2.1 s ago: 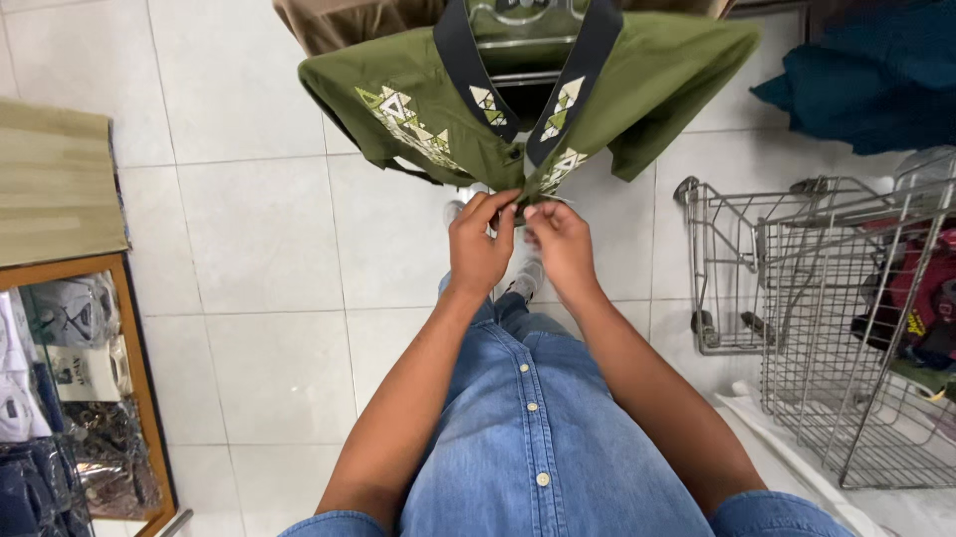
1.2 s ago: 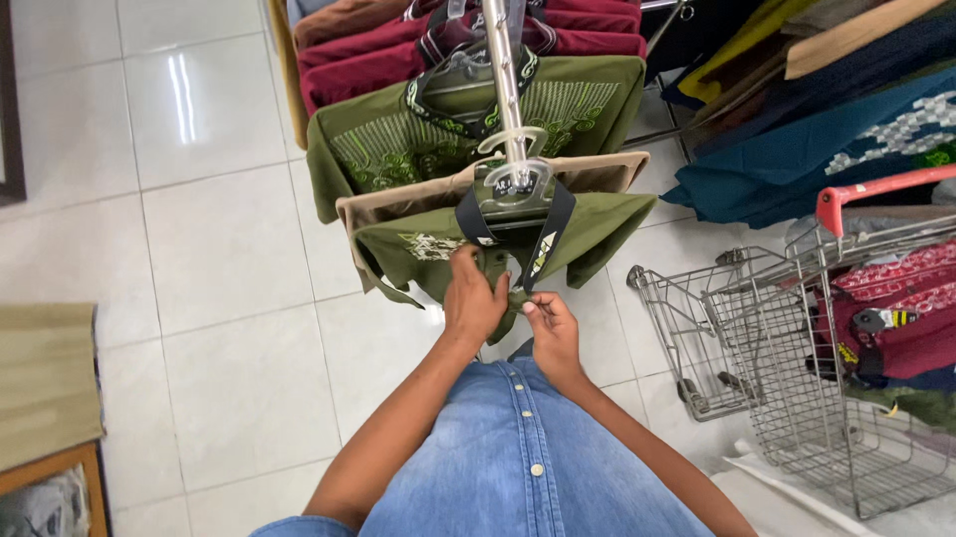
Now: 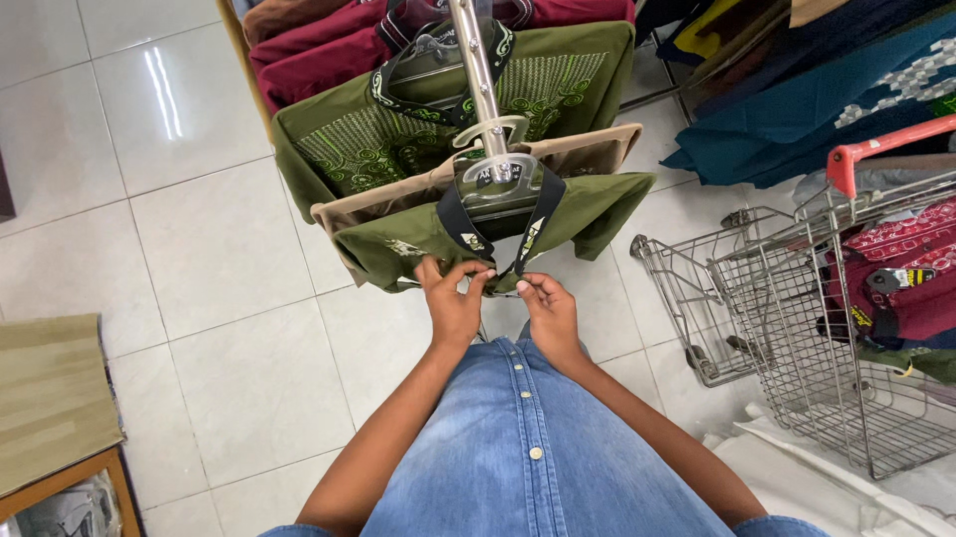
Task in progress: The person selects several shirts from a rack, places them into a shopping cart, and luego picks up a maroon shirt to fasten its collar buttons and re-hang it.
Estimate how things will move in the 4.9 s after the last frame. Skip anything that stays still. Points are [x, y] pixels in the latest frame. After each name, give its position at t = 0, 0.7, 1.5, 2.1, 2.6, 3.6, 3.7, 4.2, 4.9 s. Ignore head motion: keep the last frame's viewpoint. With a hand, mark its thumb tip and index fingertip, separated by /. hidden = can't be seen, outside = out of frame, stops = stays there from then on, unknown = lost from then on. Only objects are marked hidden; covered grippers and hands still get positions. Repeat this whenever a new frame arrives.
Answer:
left hand: [490, 271]/[482, 271] [502, 279]/[504, 275] [510, 291]/[514, 272] [504, 273]/[507, 264] [502, 274]/[503, 267] [506, 273]/[505, 263] [492, 264]/[501, 256] [515, 267]/[519, 257] [508, 272]/[510, 265]

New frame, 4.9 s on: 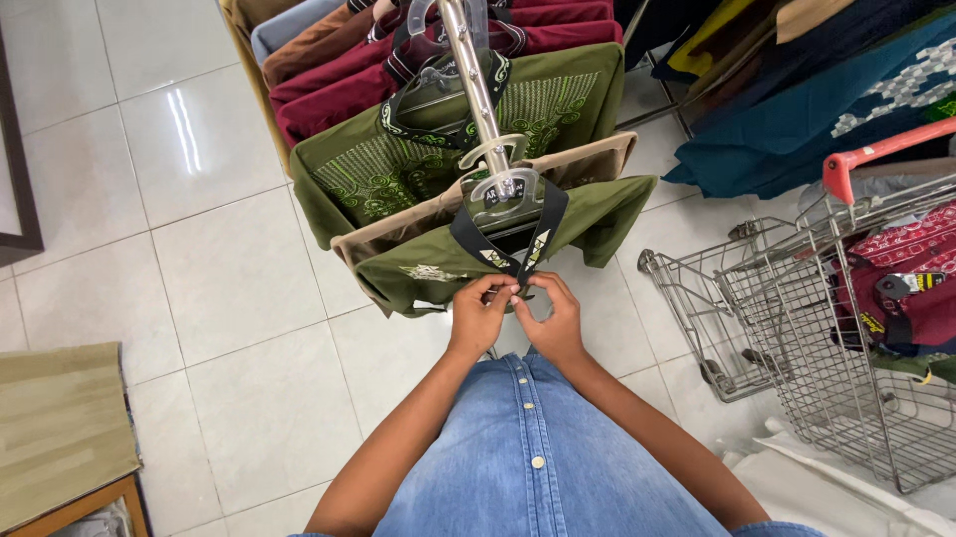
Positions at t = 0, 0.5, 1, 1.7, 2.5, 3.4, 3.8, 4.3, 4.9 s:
left hand: [515, 286]/[516, 279] [513, 288]/[514, 281] [518, 293]/[521, 288] [516, 299]/[524, 287] [514, 288]/[514, 282] [512, 289]/[514, 287] [515, 287]/[512, 279] [481, 263]/[484, 252] [411, 26]/[412, 12]
right hand: [515, 297]/[526, 281] [528, 287]/[525, 279] [538, 292]/[527, 291] [525, 303]/[528, 295] [520, 293]/[520, 290] [517, 297]/[522, 293] [526, 290]/[520, 291] [547, 235]/[544, 231] [478, 16]/[478, 3]

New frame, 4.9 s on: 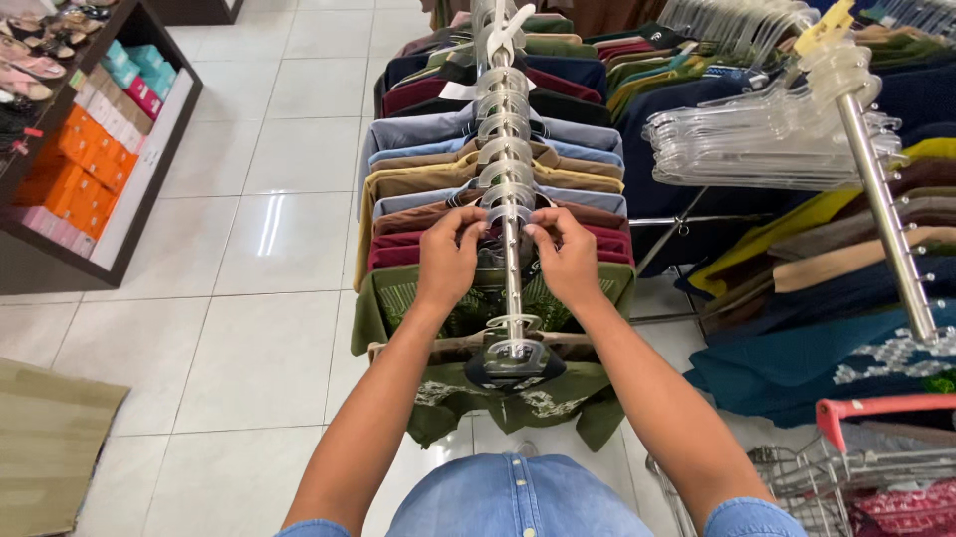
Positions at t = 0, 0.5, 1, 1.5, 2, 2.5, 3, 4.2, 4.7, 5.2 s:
olive shirt with green striped embroidery: [500, 298] [510, 339] [508, 319] stops
maroon shirt with striped collar: [503, 255] [503, 255] [503, 262] [502, 261] [504, 279] stops
maroon shirt with striped collar: [503, 239] [503, 239] [503, 239] [503, 239] [503, 239] [501, 239] [501, 243] [504, 246] [502, 268] [502, 268]
left hand: [483, 221]/[486, 214] [487, 299]/[495, 289] [484, 205]/[484, 194] [493, 219]/[490, 209] [483, 236]/[487, 228] [487, 194]/[489, 188] [473, 180]/[478, 173] [492, 225]/[492, 223] [488, 183]/[481, 167] [484, 170]/[485, 164]
right hand: [530, 225]/[531, 218] [533, 295]/[529, 289] [525, 209]/[531, 191] [536, 216]/[539, 203] [532, 256]/[530, 237] [521, 198]/[523, 186] [542, 179]/[536, 171] [526, 230]/[525, 219] [521, 180]/[531, 163] [527, 172]/[538, 161]

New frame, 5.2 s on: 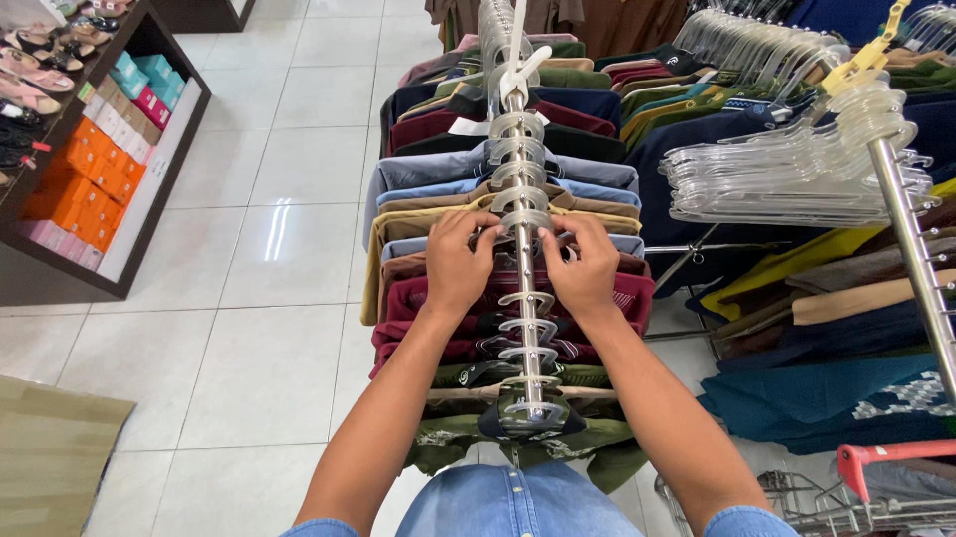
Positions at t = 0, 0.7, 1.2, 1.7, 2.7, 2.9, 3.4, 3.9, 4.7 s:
left hand: [498, 225]/[499, 220] [503, 278]/[506, 271] [501, 232]/[501, 221] [502, 228]/[499, 221] [488, 202]/[490, 200] [490, 201]/[490, 199] [509, 220]/[515, 217] [496, 208]/[494, 198] [483, 194]/[488, 185]
right hand: [543, 227]/[554, 217] [544, 275]/[551, 267] [534, 232]/[541, 221] [539, 225]/[542, 217] [543, 200]/[547, 198] [543, 201]/[547, 198] [541, 220]/[544, 215] [534, 206]/[544, 197] [554, 193]/[555, 183]

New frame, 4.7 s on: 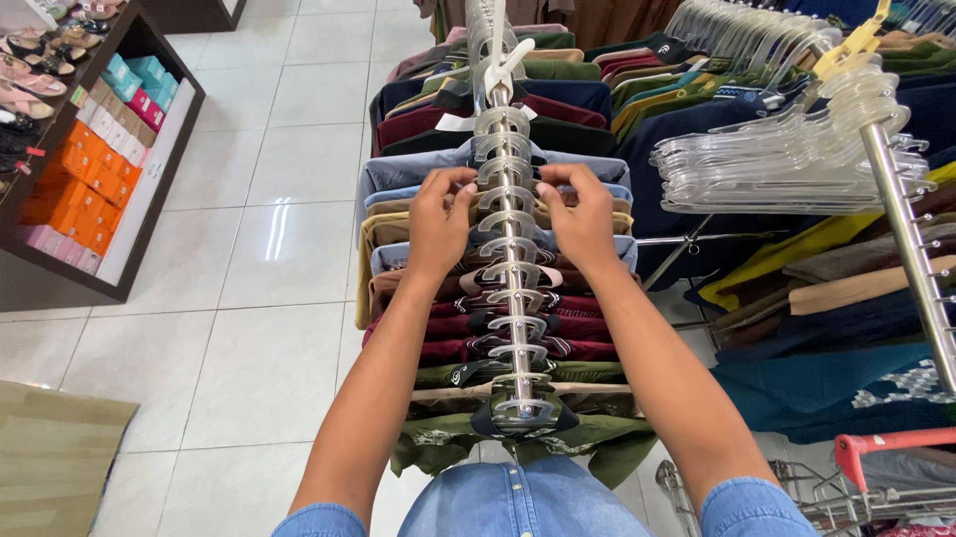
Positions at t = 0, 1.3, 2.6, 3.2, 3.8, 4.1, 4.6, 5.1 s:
left hand: [470, 186]/[475, 176] [482, 228]/[458, 174] outside outside outside outside outside outside
right hand: [542, 183]/[543, 173] [534, 208]/[536, 160] outside outside outside outside outside outside

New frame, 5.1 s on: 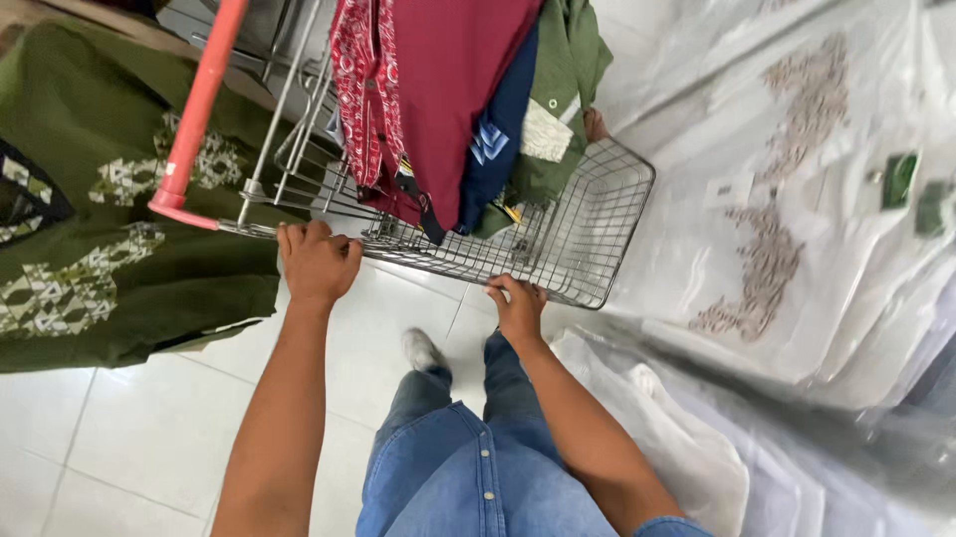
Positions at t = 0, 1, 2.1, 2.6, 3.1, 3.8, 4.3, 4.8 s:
left hand: [359, 245]/[346, 248] [266, 427]/[233, 430] [395, 524]/outside [484, 346]/[465, 363] [491, 361]/[491, 361] [486, 411]/[485, 422] [492, 341]/[500, 387] [512, 266]/[514, 268]
right hand: [486, 287]/[491, 285] [401, 462]/[396, 449] [494, 320]/[489, 314] [453, 300]/[458, 296] [392, 203]/[391, 198] [290, 476]/[279, 477] [314, 414]/[301, 420] [325, 271]/[306, 297]

